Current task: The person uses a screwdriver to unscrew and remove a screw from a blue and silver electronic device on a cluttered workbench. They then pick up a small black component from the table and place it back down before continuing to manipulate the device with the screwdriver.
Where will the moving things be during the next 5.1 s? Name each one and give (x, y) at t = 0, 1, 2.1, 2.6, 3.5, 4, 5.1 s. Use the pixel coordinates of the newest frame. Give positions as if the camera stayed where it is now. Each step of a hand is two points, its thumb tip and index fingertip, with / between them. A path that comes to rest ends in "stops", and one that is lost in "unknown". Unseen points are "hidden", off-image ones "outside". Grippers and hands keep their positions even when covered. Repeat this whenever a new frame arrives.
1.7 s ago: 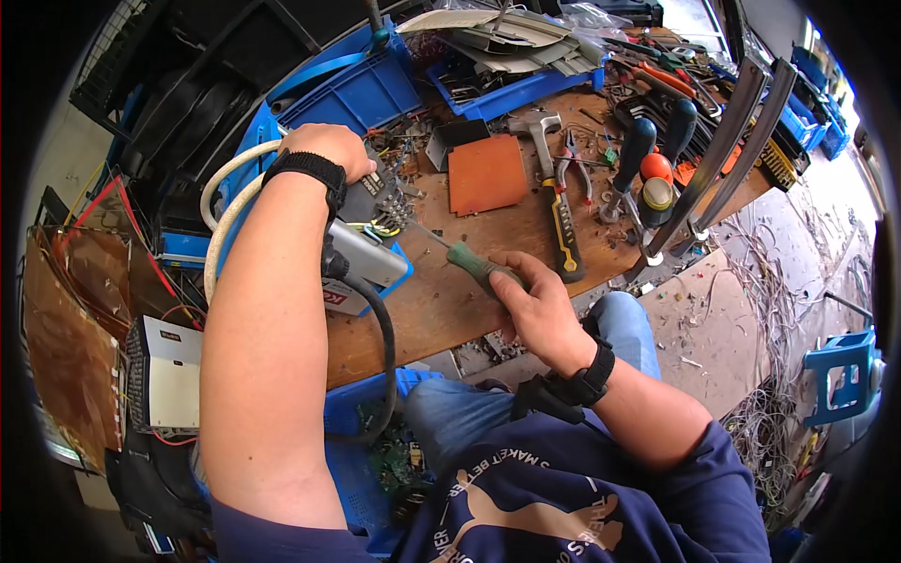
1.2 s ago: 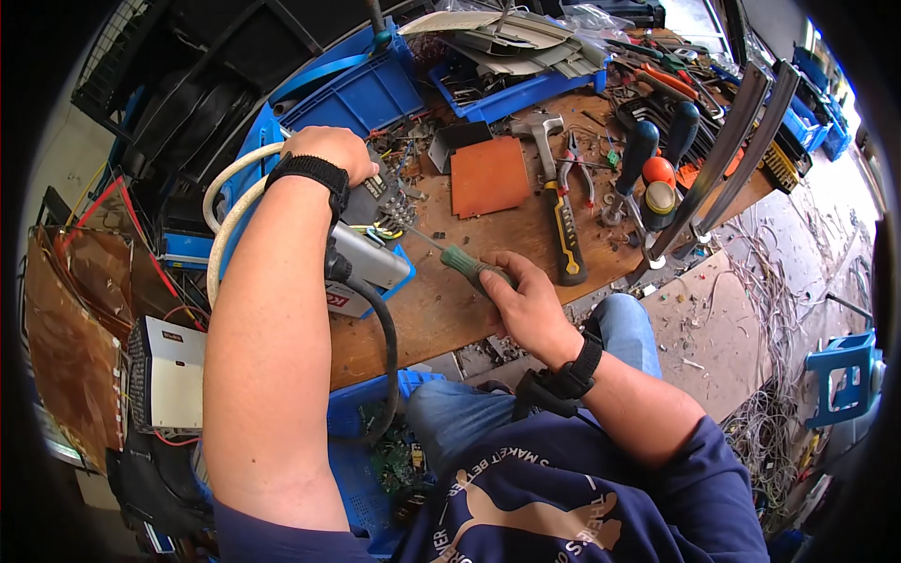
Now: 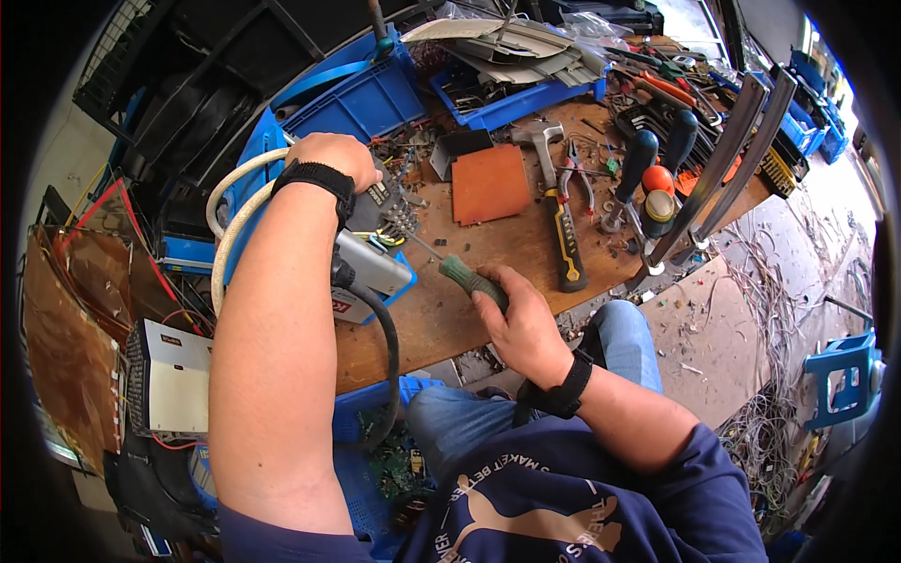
green-handled screwdriver: (456, 270) (445, 274) (460, 266) (458, 270) (458, 265) (460, 243) (464, 256)
right hand: (481, 298)/(486, 275) (462, 316)/(466, 287) (485, 277)/(483, 270) (490, 268)/(476, 281) (500, 257)/(480, 271) (493, 236)/(492, 229) (507, 247)/(496, 258)

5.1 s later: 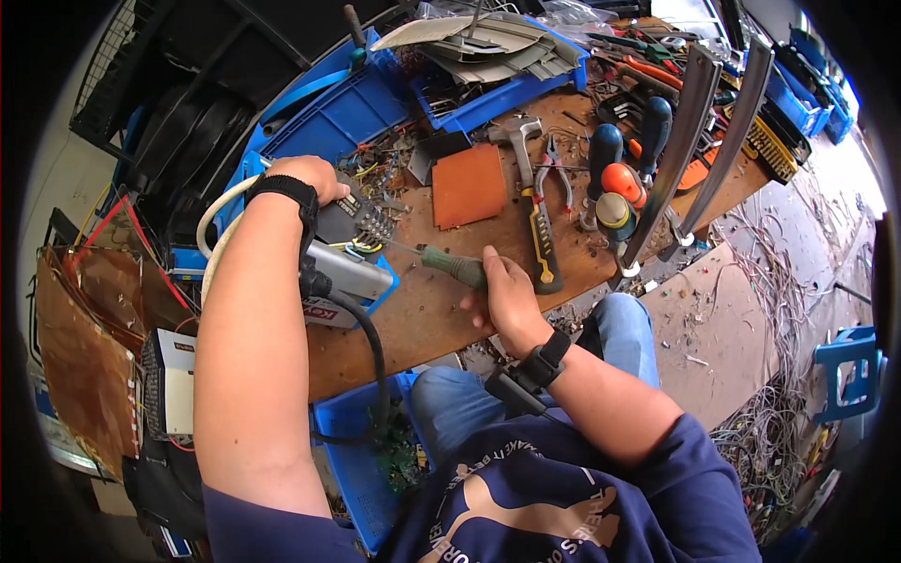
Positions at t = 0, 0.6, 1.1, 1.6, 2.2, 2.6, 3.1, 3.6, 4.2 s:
green-handled screwdriver: (441, 260) (433, 259) (434, 257) (430, 266) (438, 262) (433, 266) (448, 260) (432, 249) (425, 248)
right hand: (481, 250)/(475, 260) (471, 254)/(475, 253) (463, 255)/(467, 253) (455, 270)/(471, 255) (470, 265)/(470, 264) (456, 298)/(459, 261) (475, 286)/(484, 255) (462, 276)/(470, 250) (452, 277)/(460, 247)

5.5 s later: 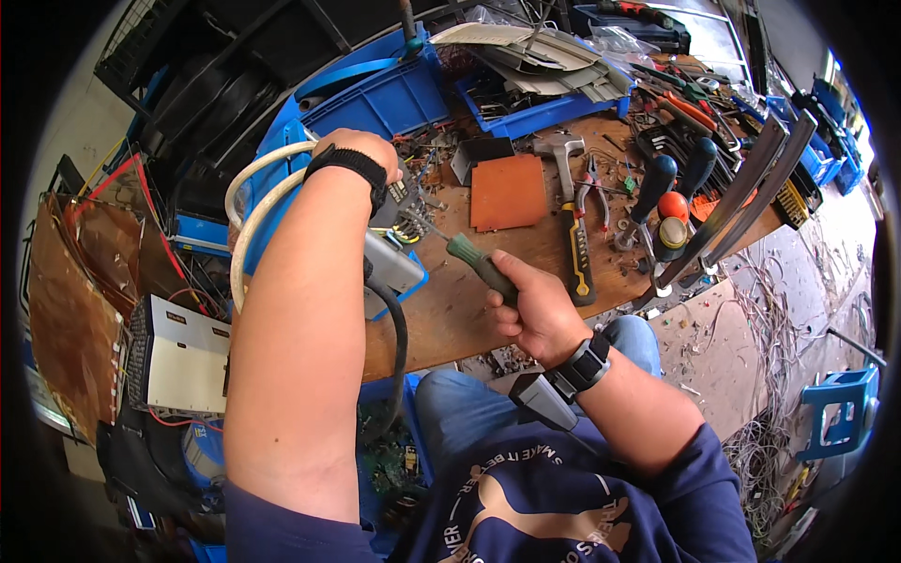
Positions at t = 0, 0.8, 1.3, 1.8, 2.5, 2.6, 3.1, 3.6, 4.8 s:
right hand: (499, 255)/(488, 271) (476, 281)/(482, 250) (481, 274)/(494, 230) (500, 261)/(514, 226) (496, 256)/(517, 223) (505, 246)/(515, 227) (505, 256)/(520, 227) (495, 268)/(507, 237) (496, 274)/(501, 252)

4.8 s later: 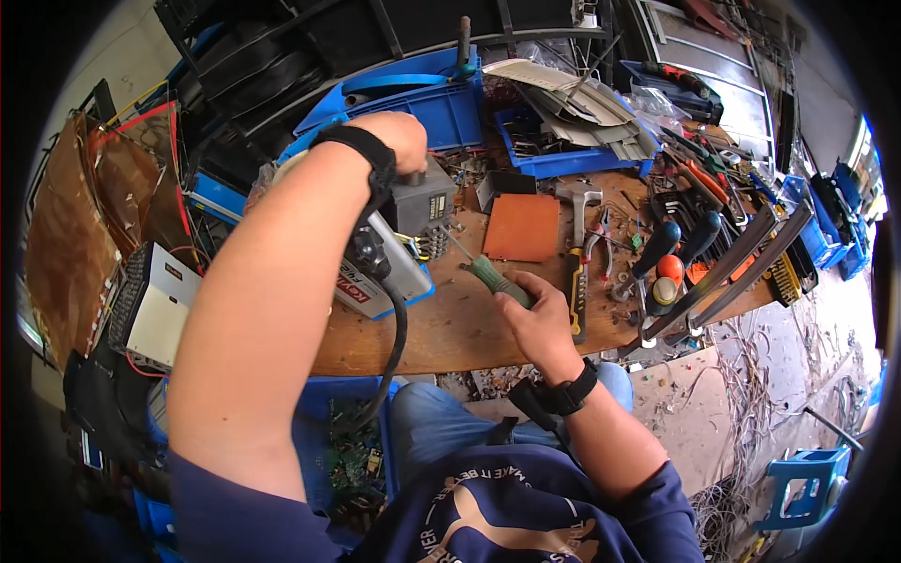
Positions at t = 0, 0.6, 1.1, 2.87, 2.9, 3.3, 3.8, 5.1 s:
left hand: (422, 171)/(398, 157) (358, 172)/(355, 144) (448, 171)/(428, 144) (419, 195)/(388, 184) stops
right hand: (499, 298)/(507, 280) (505, 303)/(508, 284) (510, 312)/(510, 294) (495, 299)/(494, 284) (495, 300)/(493, 286) (495, 298)/(493, 285) (491, 303)/(491, 289) (492, 282)/(503, 266)

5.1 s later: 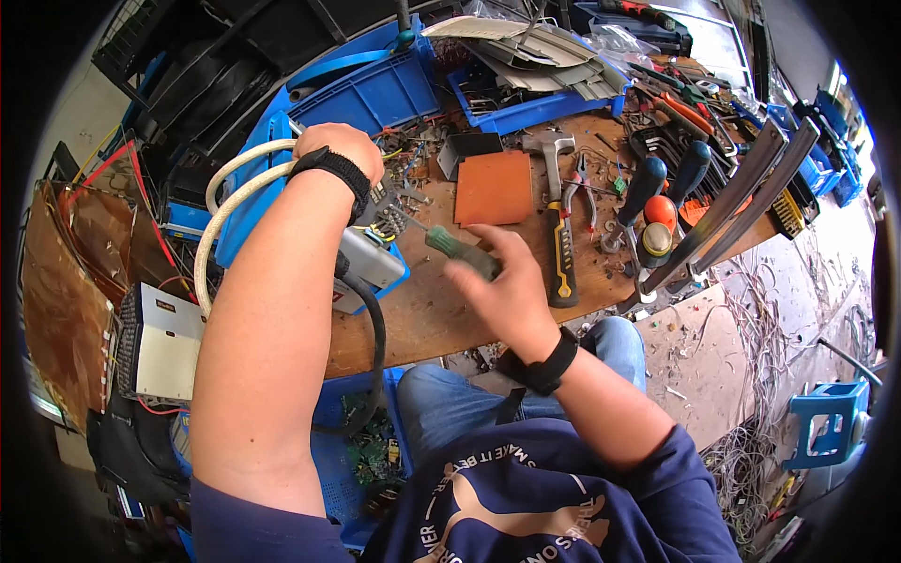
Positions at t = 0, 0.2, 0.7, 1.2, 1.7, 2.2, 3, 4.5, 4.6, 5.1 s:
green-handled screwdriver: (446, 243) (454, 242) (457, 235) (460, 223) (457, 219) (457, 219) (473, 233) (451, 247) stops
left hand: (376, 168)/(343, 164) (377, 168)/(344, 164) (353, 165)/(348, 162) (355, 162)/(351, 158) (379, 164)/(345, 158) stops
right hand: (465, 254)/(476, 235) (511, 231)/(483, 246) (509, 230)/(490, 245) (500, 215)/(498, 218) (497, 214)/(509, 206) (477, 233)/(498, 202) (490, 264)/(498, 237) (473, 285)/(479, 247) (471, 288)/(475, 251) (495, 234)/(470, 254)

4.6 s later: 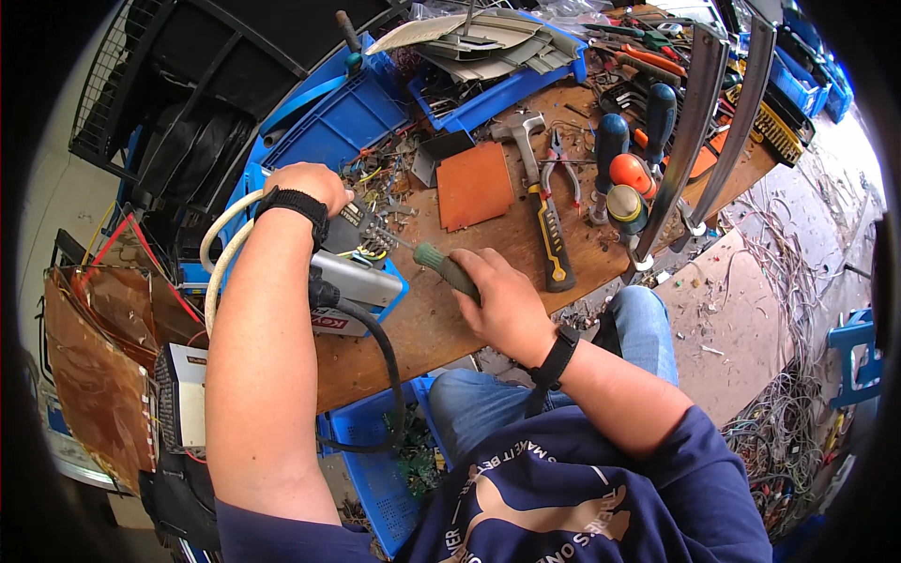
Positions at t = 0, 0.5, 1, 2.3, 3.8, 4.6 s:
green-handled screwdriver: (431, 259) (436, 254) (425, 253) (432, 238) (436, 248) (438, 250)
right hand: (463, 293)/(458, 256) (474, 234)/(456, 260) (439, 274)/(446, 240) (459, 232)/(475, 223) (463, 257)/(468, 237) (462, 264)/(469, 237)

